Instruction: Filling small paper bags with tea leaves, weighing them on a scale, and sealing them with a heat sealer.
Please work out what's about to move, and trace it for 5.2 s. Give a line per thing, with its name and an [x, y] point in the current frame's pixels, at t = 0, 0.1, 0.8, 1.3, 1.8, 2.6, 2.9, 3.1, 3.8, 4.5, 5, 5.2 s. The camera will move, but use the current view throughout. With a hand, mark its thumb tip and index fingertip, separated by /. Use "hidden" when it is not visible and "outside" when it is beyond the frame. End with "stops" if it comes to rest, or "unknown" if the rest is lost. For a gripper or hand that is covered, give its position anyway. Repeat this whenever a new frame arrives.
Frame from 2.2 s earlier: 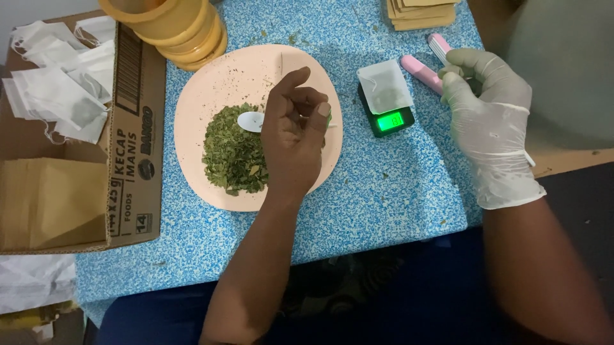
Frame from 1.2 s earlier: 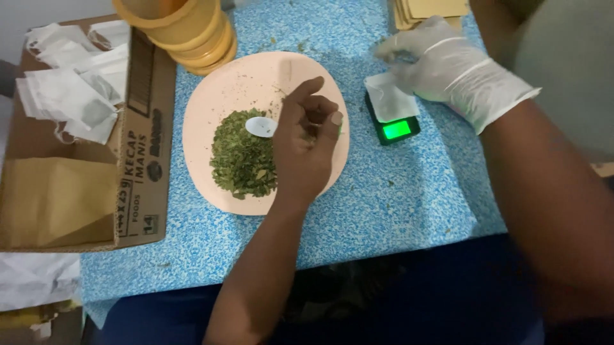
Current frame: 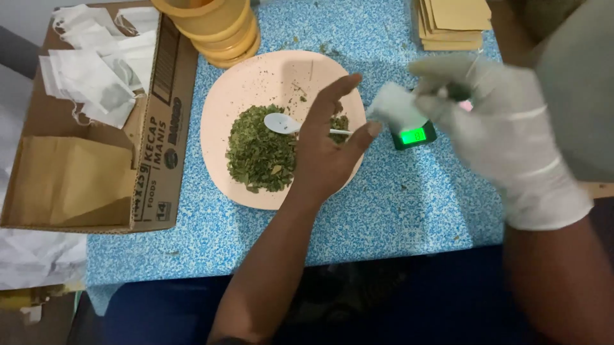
white filled tea bag: [395, 108] [383, 128] [364, 116] [362, 115] [363, 115] [366, 116] [367, 115] [368, 117] [367, 121] [381, 100] [418, 84] [414, 90]
left hand: [375, 124]/[359, 82] [384, 134]/[367, 86] [357, 117]/[353, 104] [355, 116]/[350, 102] [356, 116]/[350, 101] [359, 116]/[353, 103] [359, 117]/[354, 102] [359, 118]/[354, 103] [359, 118]/[353, 102] [369, 119]/[353, 92] stops
right hand: [420, 93]/[410, 66] [412, 106]/[402, 78] [440, 106]/[421, 83] [445, 136]/[406, 101] [449, 137]/[407, 103] [463, 121]/[434, 102] [452, 126]/[427, 105] [447, 126]/[425, 104] [406, 131]/[397, 92] [395, 122]/[397, 79] [434, 98]/[448, 59] [432, 101]/[443, 61]

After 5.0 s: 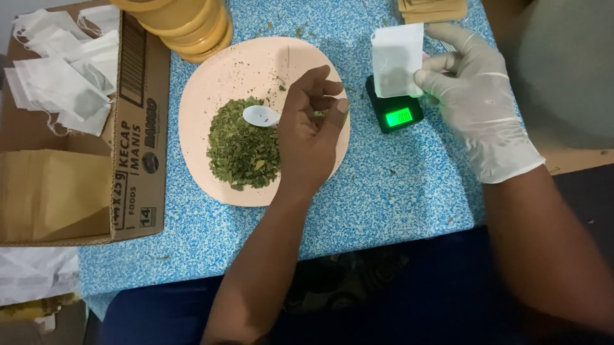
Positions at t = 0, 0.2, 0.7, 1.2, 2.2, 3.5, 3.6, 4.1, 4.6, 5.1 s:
white filled tea bag: [397, 61] [394, 68] [393, 76] [393, 76] [393, 76] [393, 76] [393, 76] [391, 78] [340, 88] [327, 125]
pink heat sealer: [428, 59] [428, 59] [428, 59] [428, 59] [428, 59] [428, 59] [428, 59] [428, 59] [444, 69] [453, 74]
left hand: [342, 104]/[328, 74] [343, 104]/[328, 73] [343, 103]/[329, 73] [342, 104]/[330, 75] [343, 104]/[331, 75] [342, 104]/[331, 74] [340, 103]/[329, 74] [335, 101]/[324, 71] [305, 91]/[302, 64] [319, 120]/[325, 97]
right hand: [417, 75]/[428, 30] [415, 78]/[423, 33] [427, 63]/[430, 41] [448, 37]/[455, 30] [452, 41]/[456, 28] [432, 50]/[417, 27] [412, 46]/[396, 26] [397, 48]/[371, 37] [367, 55]/[349, 50] [335, 88]/[320, 78]

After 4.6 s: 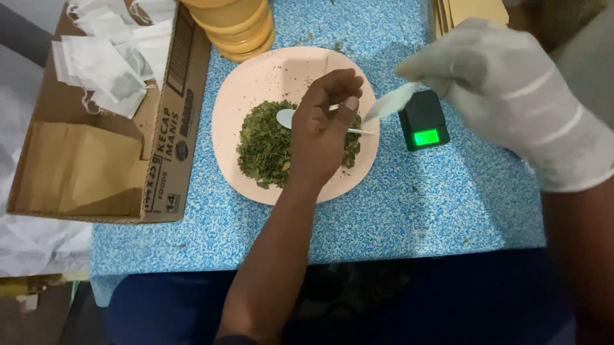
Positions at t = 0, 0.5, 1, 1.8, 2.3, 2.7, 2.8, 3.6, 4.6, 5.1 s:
white filled tea bag: [391, 102] [376, 134] [363, 108] [389, 121] [400, 143] [400, 146] [400, 146] [401, 143] [400, 139] [395, 129]
pink heat sealer: [500, 100] [494, 105] [490, 107] [484, 115] [438, 128] [437, 130] [437, 129] [434, 128] stops
left hand: [355, 100]/[355, 75] [364, 129]/[371, 108] [352, 102]/[353, 92] [377, 117]/[380, 107] [392, 128]/[397, 117] [393, 129]/[398, 119] [394, 130]/[398, 119] [394, 129]/[396, 120] [394, 131]/[395, 122] [384, 131]/[388, 107]
right hand: [420, 75]/[403, 68] [394, 100]/[381, 90] [473, 122]/[496, 87] [443, 137]/[453, 91] [429, 147]/[433, 110] [426, 149]/[430, 116] [427, 149]/[431, 116] [428, 142]/[433, 116] [430, 144]/[439, 114] [429, 139]/[439, 110]

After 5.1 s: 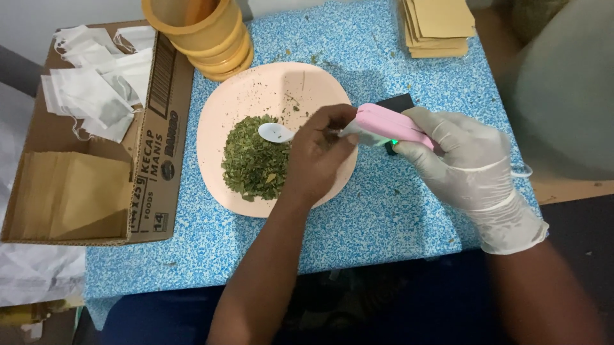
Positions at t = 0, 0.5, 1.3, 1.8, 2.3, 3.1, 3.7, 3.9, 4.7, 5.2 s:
white filled tea bag: [366, 135] [359, 131] [347, 132] [348, 136] [346, 135] stops
pink heat sealer: [396, 127] [391, 125] [381, 125] [381, 127] [379, 128] [377, 130] stops
left hand: [356, 138]/[358, 115] [259, 90]/[260, 77] [258, 113]/[259, 101] [263, 114]/[265, 105] [265, 115]/[267, 103] [267, 116]/[269, 106] stops
right hand: [398, 143]/[407, 114] [393, 138]/[401, 111] [382, 141]/[385, 112] [382, 142]/[386, 115] [382, 142]/[387, 115] [379, 144]/[387, 118] stops

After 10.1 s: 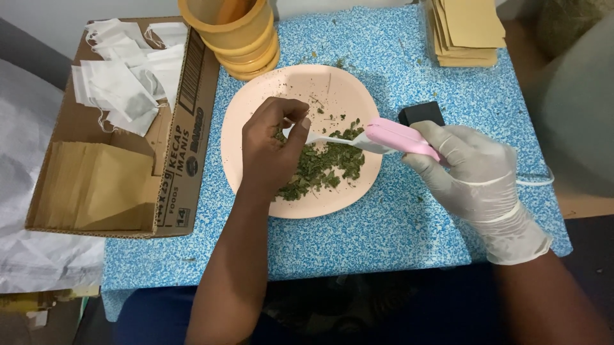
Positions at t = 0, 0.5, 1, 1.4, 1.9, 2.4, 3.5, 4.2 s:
left hand: [305, 120]/[306, 113] [305, 121]/[306, 114] [305, 120]/[307, 114] [306, 120]/[307, 113] [306, 120]/[307, 113] [306, 120]/[308, 113] [306, 120]/[308, 113] [348, 150]/[346, 114]

